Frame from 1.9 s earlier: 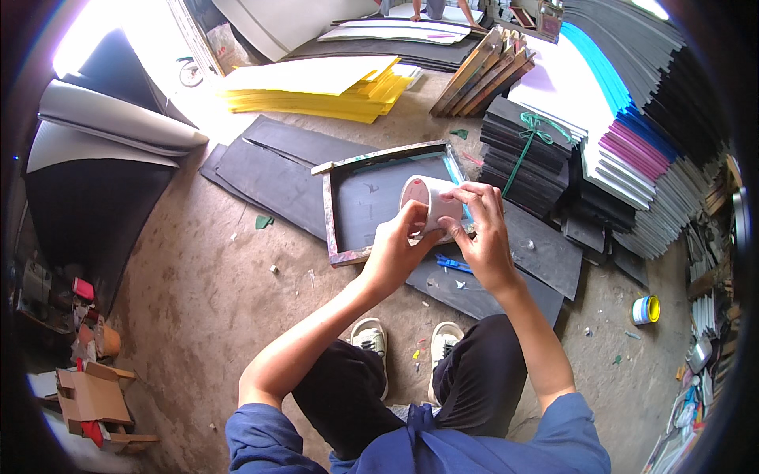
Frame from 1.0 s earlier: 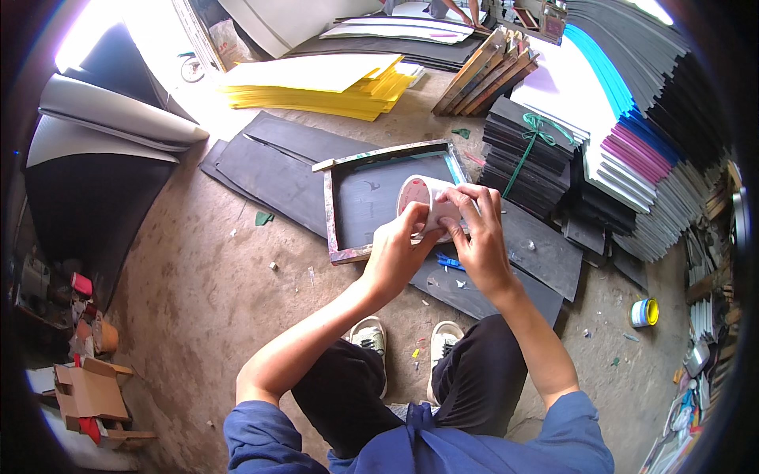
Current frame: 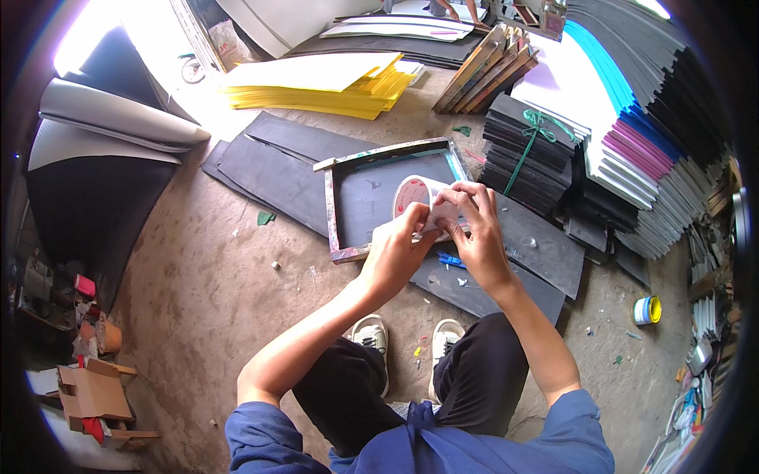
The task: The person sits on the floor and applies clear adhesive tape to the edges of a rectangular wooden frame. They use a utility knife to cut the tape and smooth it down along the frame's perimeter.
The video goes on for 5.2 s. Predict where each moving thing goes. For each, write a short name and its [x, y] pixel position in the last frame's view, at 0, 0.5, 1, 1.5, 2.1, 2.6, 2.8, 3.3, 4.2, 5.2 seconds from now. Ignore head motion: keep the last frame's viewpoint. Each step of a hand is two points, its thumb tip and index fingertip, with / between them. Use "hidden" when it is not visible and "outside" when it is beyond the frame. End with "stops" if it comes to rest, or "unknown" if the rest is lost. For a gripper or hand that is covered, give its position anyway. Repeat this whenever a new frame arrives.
roll of clear adhesive tape: [425, 205] [430, 205] [436, 218] [435, 213] [422, 198] [435, 209] [434, 209] [433, 216] [430, 220] [417, 220]
left hand: [440, 234]/[428, 213] [445, 231]/[431, 211] [437, 228]/[428, 210] [430, 221]/[422, 209] [434, 229]/[428, 214] [439, 226]/[429, 214] [433, 222]/[424, 213] [433, 217]/[423, 208] [438, 236]/[429, 212] [419, 241]/[412, 217]
right hand: [443, 222]/[442, 196] [445, 211]/[447, 192] [454, 201]/[456, 195] [469, 196]/[470, 180] [452, 205]/[456, 197] [460, 200]/[465, 193] [458, 200]/[460, 185] [452, 200]/[457, 196] [451, 207]/[454, 196] [458, 204]/[465, 203]

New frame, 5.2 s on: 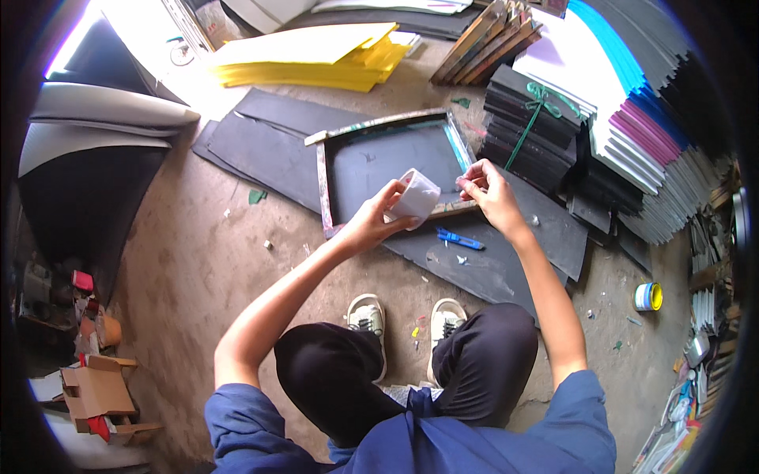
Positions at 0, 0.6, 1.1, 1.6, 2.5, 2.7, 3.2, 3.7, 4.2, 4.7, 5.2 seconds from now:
roll of clear adhesive tape: [414, 198] [403, 244] [399, 187] [370, 159] [379, 206] [379, 202] [385, 199] [391, 204] [392, 207] [383, 194] [372, 193]
left hand: [416, 222]/[408, 195] [406, 257]/[399, 242] [403, 211]/[393, 192] [392, 209]/[366, 172] [389, 226]/[379, 207] [390, 226]/[379, 202] [397, 219]/[387, 193] [399, 205]/[387, 194] [394, 206]/[386, 201] [391, 209]/[377, 191] [389, 206]/[375, 185]
right hand: [459, 181]/[466, 179] [436, 260]/[437, 241] [435, 175]/[432, 163] [409, 154]/[407, 142] [409, 197]/[414, 180] [428, 159]/[433, 141] [407, 180]/[406, 173] [413, 174]/[411, 171] [425, 165]/[416, 160] [413, 179]/[412, 153] [417, 178]/[413, 162]

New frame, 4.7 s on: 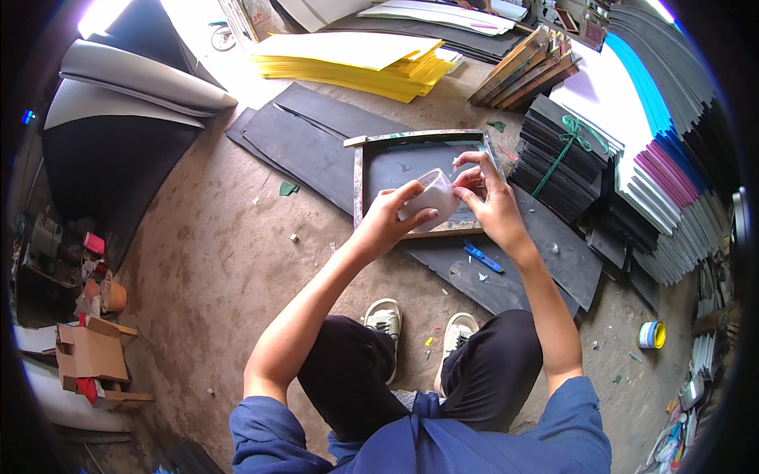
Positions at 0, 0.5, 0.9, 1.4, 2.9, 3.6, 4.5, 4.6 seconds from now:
roll of clear adhesive tape: [431, 199] [419, 198] [422, 194] [436, 194] [445, 189] [448, 197] stops
left hand: [437, 214]/[425, 196] [434, 211]/[422, 191] [441, 203]/[425, 181] [445, 203]/[428, 188] [453, 208]/[435, 192] [457, 209]/[440, 194] [457, 229]/[447, 200] [455, 227]/[445, 197]
right hand: [459, 190]/[462, 165] [463, 189]/[462, 174] [467, 187]/[468, 173] [488, 176]/[499, 143] [475, 169]/[477, 164] [469, 191]/[484, 162] [464, 185]/[478, 161] [463, 184]/[478, 161]

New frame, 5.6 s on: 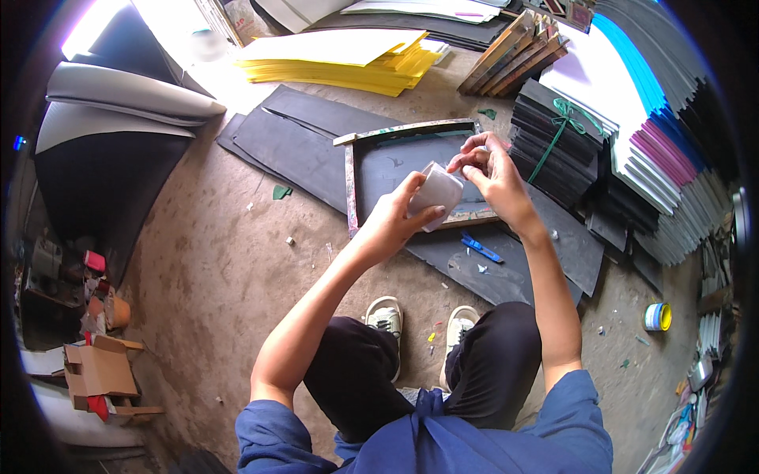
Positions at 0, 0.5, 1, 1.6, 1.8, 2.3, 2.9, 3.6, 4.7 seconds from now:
roll of clear adhesive tape: [434, 196] [444, 195] [436, 195] [424, 190] [426, 189] [433, 199] [440, 202] [435, 223] [412, 212]
left hand: [443, 212]/[429, 183] [455, 209]/[436, 181] [448, 210]/[430, 182] [441, 209]/[425, 179] [442, 209]/[425, 179] [443, 212]/[425, 187] [439, 223]/[430, 200] [433, 230]/[424, 218] [421, 212]/[406, 207]
right hand: [456, 168]/[465, 153] [459, 167]/[475, 156] [461, 178]/[464, 145] [451, 176]/[459, 119] [449, 172]/[460, 130] [462, 168]/[476, 153] [466, 175]/[484, 157] [492, 192]/[509, 182] [518, 195]/[530, 186]

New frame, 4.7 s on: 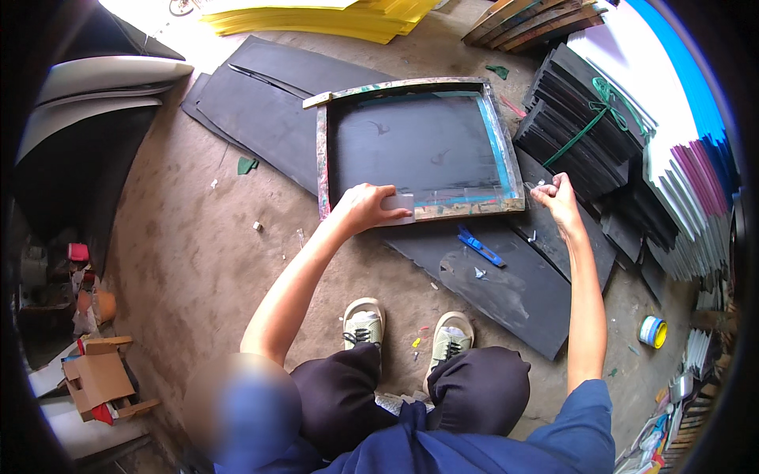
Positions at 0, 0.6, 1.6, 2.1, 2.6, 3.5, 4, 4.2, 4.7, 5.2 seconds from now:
roll of clear adhesive tape: [396, 209] [372, 220] [327, 221] [303, 221] [289, 226] [290, 228] [289, 225] [292, 226] [300, 229] [304, 231]
left hand: [408, 211]/[388, 199] [372, 198]/[354, 207] [316, 193]/[315, 209] [303, 197]/[298, 215] [294, 201]/[287, 217] [286, 204]/[276, 221] [288, 202]/[279, 218] [291, 204]/[284, 217] [304, 207]/[300, 216] [325, 224]/[301, 221]
right hand: [534, 190]/[551, 181] [563, 195]/[581, 188] [558, 185]/[574, 177] [546, 187]/[562, 179] [542, 195]/[557, 189] [519, 202]/[535, 196] [521, 200]/[536, 189] [524, 200]/[541, 189] [529, 202]/[548, 195] [532, 206]/[549, 200]

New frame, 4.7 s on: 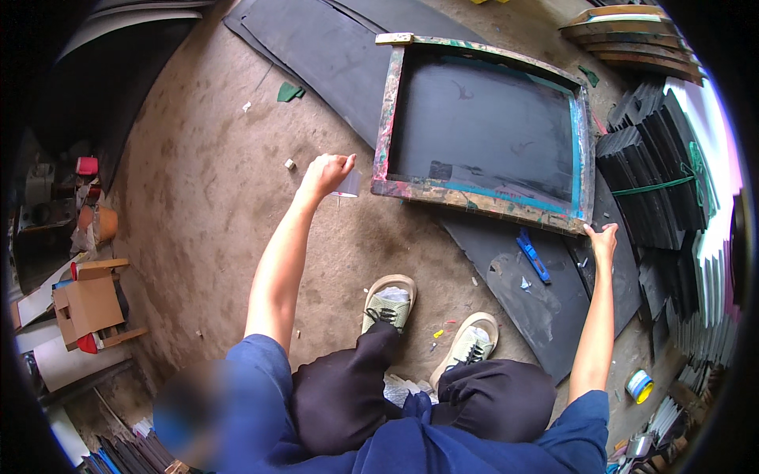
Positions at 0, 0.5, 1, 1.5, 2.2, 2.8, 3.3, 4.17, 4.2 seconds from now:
roll of clear adhesive tape: [346, 182] [350, 185] [352, 184] [355, 187] [365, 183] stops
blue utility knife: [533, 257] [533, 257] [533, 257] [533, 257] [575, 290] [613, 264] [585, 235] [595, 234] [596, 234]
left hand: [356, 157]/[347, 166] [376, 183]/[347, 172] [362, 177]/[347, 153] [361, 176]/[350, 155] [535, 207]/[526, 195] [578, 219]/[571, 212] [576, 219]/[570, 211] [574, 223]/[572, 203] [573, 223]/[571, 203]
right hand: [587, 226]/[607, 226] [590, 231]/[607, 232] [564, 275]/[575, 261] [570, 274]/[588, 267] [572, 308]/[583, 295] [623, 269]/[618, 262] [579, 242]/[588, 236] [585, 225]/[598, 222] [586, 225]/[598, 223]

